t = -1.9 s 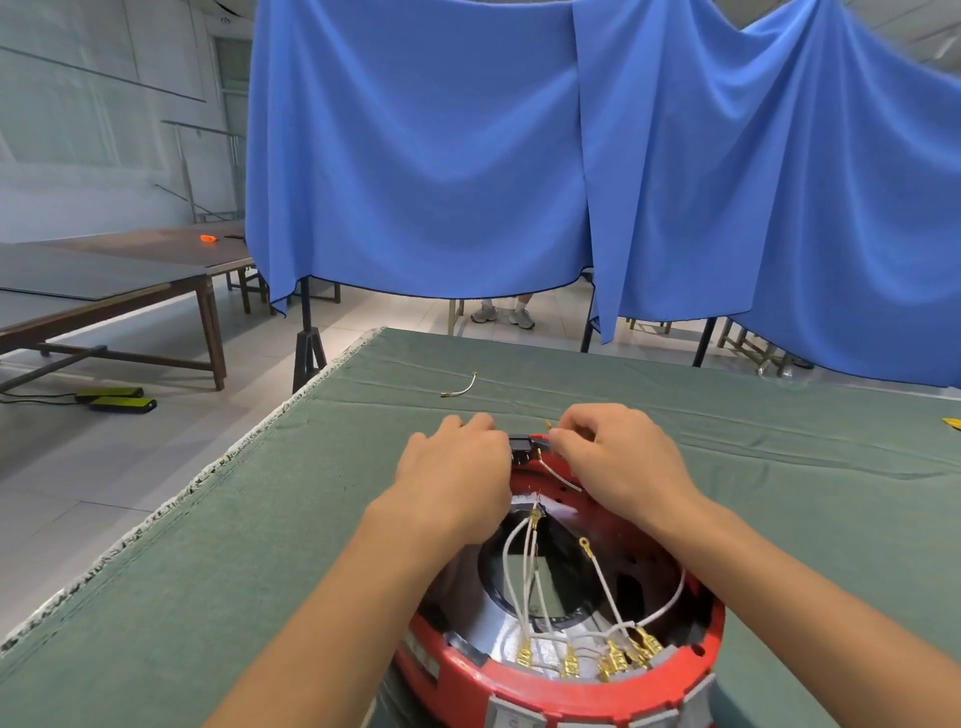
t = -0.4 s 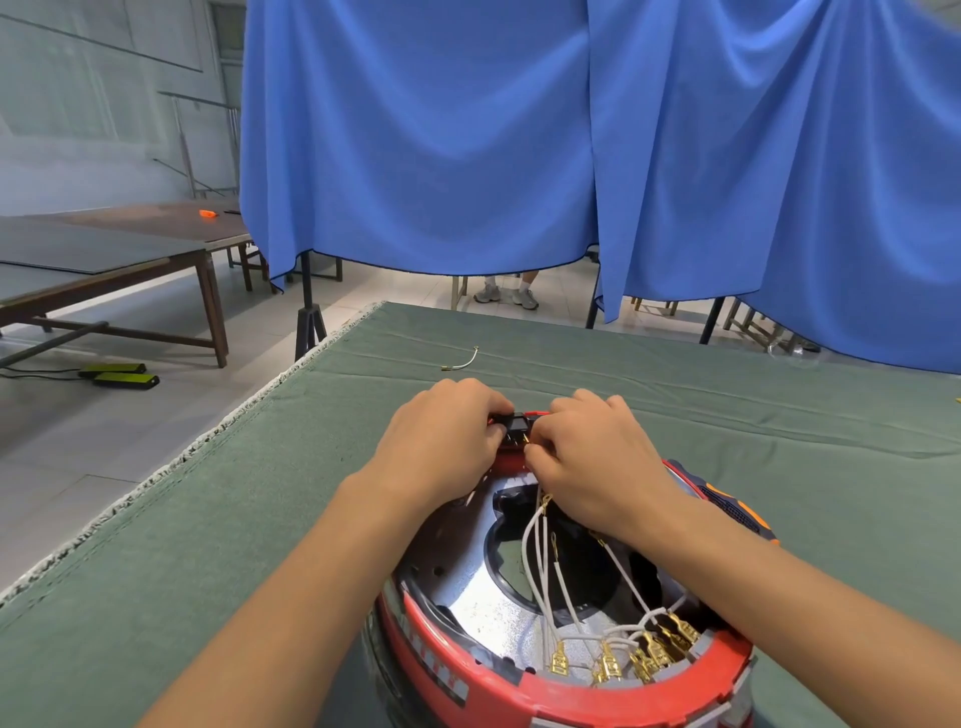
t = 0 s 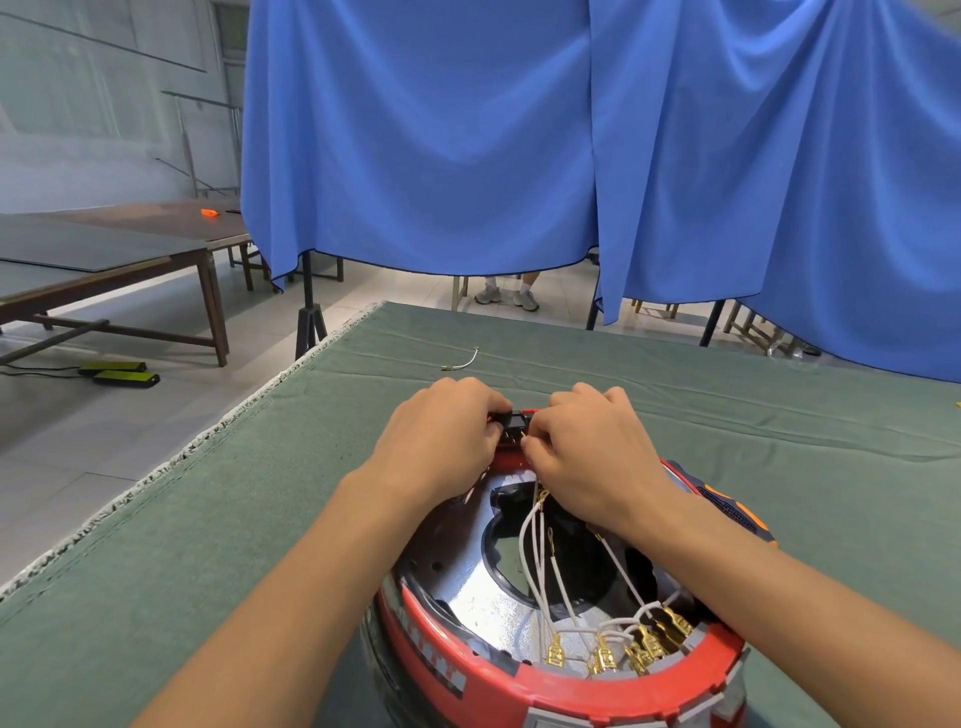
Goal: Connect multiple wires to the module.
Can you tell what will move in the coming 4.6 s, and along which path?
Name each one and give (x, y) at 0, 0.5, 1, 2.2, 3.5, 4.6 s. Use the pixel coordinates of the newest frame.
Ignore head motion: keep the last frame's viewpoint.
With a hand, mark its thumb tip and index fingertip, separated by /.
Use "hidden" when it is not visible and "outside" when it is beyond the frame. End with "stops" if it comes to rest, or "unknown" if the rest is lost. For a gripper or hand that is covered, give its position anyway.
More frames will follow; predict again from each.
short white wire with brass terminals: (524, 438) (524, 440) (557, 449) hidden (556, 453) (560, 461)
left hand: (494, 417)/(510, 416) (491, 421)/(511, 418) (492, 421)/(517, 414) (494, 425)/(519, 423) (492, 428)/(523, 411) (495, 423)/(529, 408)
right hand: (520, 416)/(529, 441) (513, 421)/(525, 446) (565, 407)/(562, 426) (511, 439)/(522, 458) (568, 434)/(567, 435) (524, 457)/(521, 474)

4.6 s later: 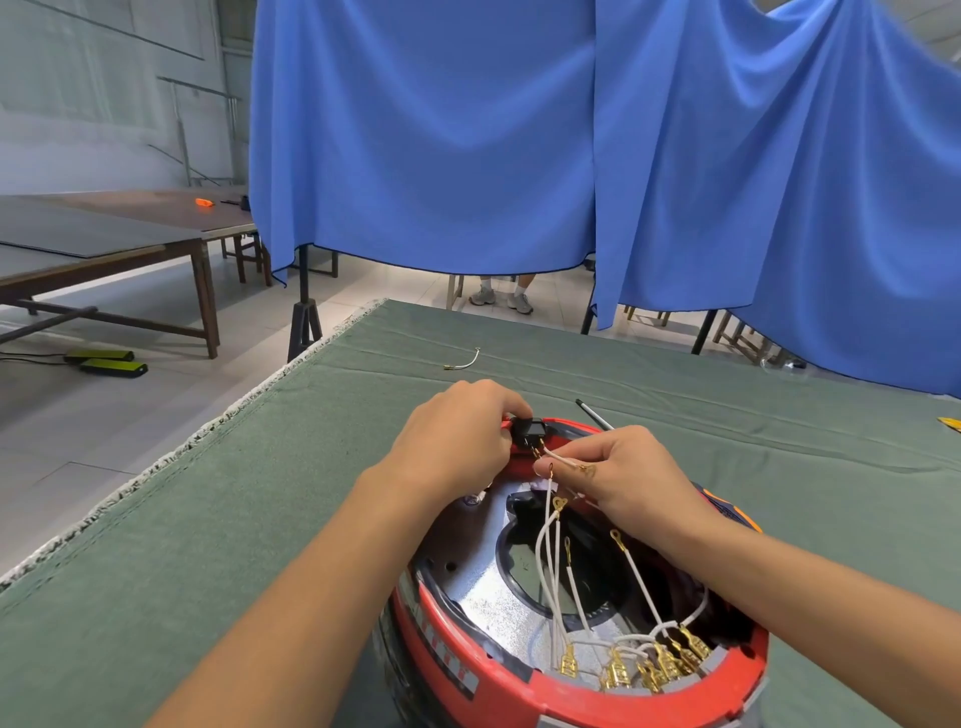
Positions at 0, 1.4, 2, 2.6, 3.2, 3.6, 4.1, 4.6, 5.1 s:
round red cooker base with wiring: (571, 585) (572, 585) (568, 583) (569, 590) (568, 560) (568, 528) (560, 525) (566, 555) (566, 555)
short white wire with brass terminals: (466, 363) (466, 363) (466, 363) (466, 363) (466, 363) (466, 363) (466, 368) (527, 344) (514, 385)
left hand: (503, 421)/(536, 409) (506, 424)/(540, 411) (504, 440)/(539, 422) (489, 424)/(515, 420) (485, 393)/(482, 423) (448, 375)/(440, 353) (447, 368)/(447, 374) (492, 350)/(495, 361) (509, 371)/(525, 383)
right hand: (532, 456)/(528, 473) (525, 454)/(529, 462) (518, 451)/(522, 457) (536, 467)/(534, 468) (549, 395)/(567, 436) (549, 387)/(566, 430) (548, 389)/(566, 431) (568, 374)/(571, 336) (535, 391)/(538, 396)

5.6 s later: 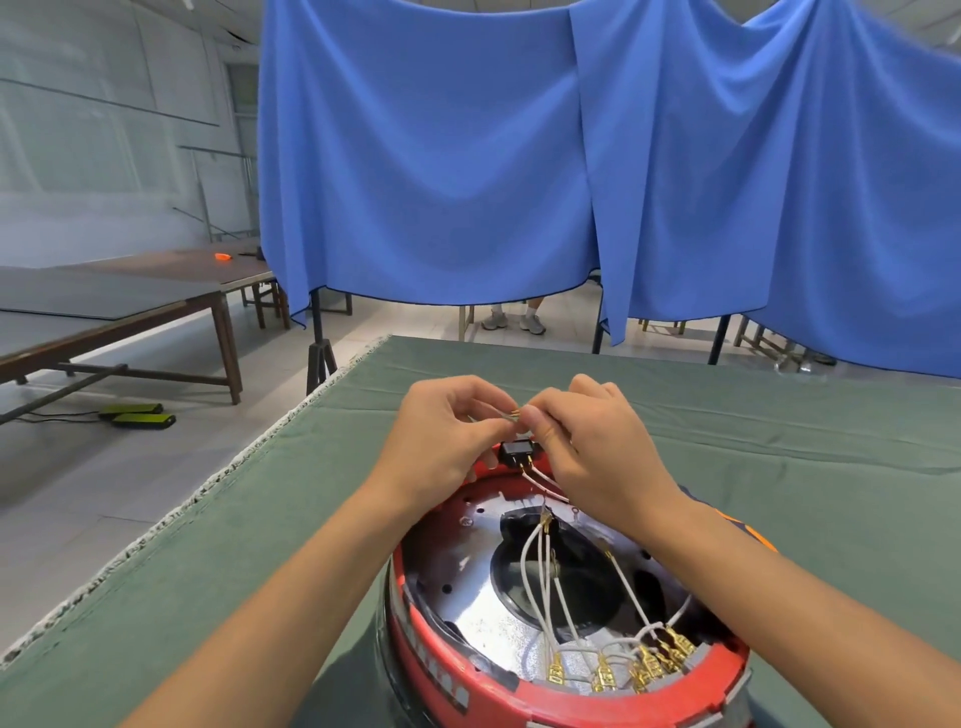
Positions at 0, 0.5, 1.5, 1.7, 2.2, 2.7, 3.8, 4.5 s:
round red cooker base with wiring: (563, 593) (563, 593) (561, 608) (561, 609) (561, 608) (559, 604) (558, 605) (502, 521)
short white wire with brass terminals: (502, 414) (514, 424) (518, 463) (517, 466) (519, 466) (499, 502) (495, 491) (495, 491)
left hand: (517, 422)/(516, 414) (507, 413)/(519, 415) (478, 452)/(512, 442) (483, 453)/(517, 439) (486, 457)/(518, 444) (473, 447)/(510, 432) (468, 459)/(480, 460) (419, 430)/(418, 434)
right hand: (527, 406)/(519, 428) (519, 415)/(513, 435) (526, 448)/(533, 459) (525, 448)/(531, 458) (525, 454)/(530, 465) (515, 448)/(529, 469) (538, 435)/(556, 454) (568, 537)/(578, 512)

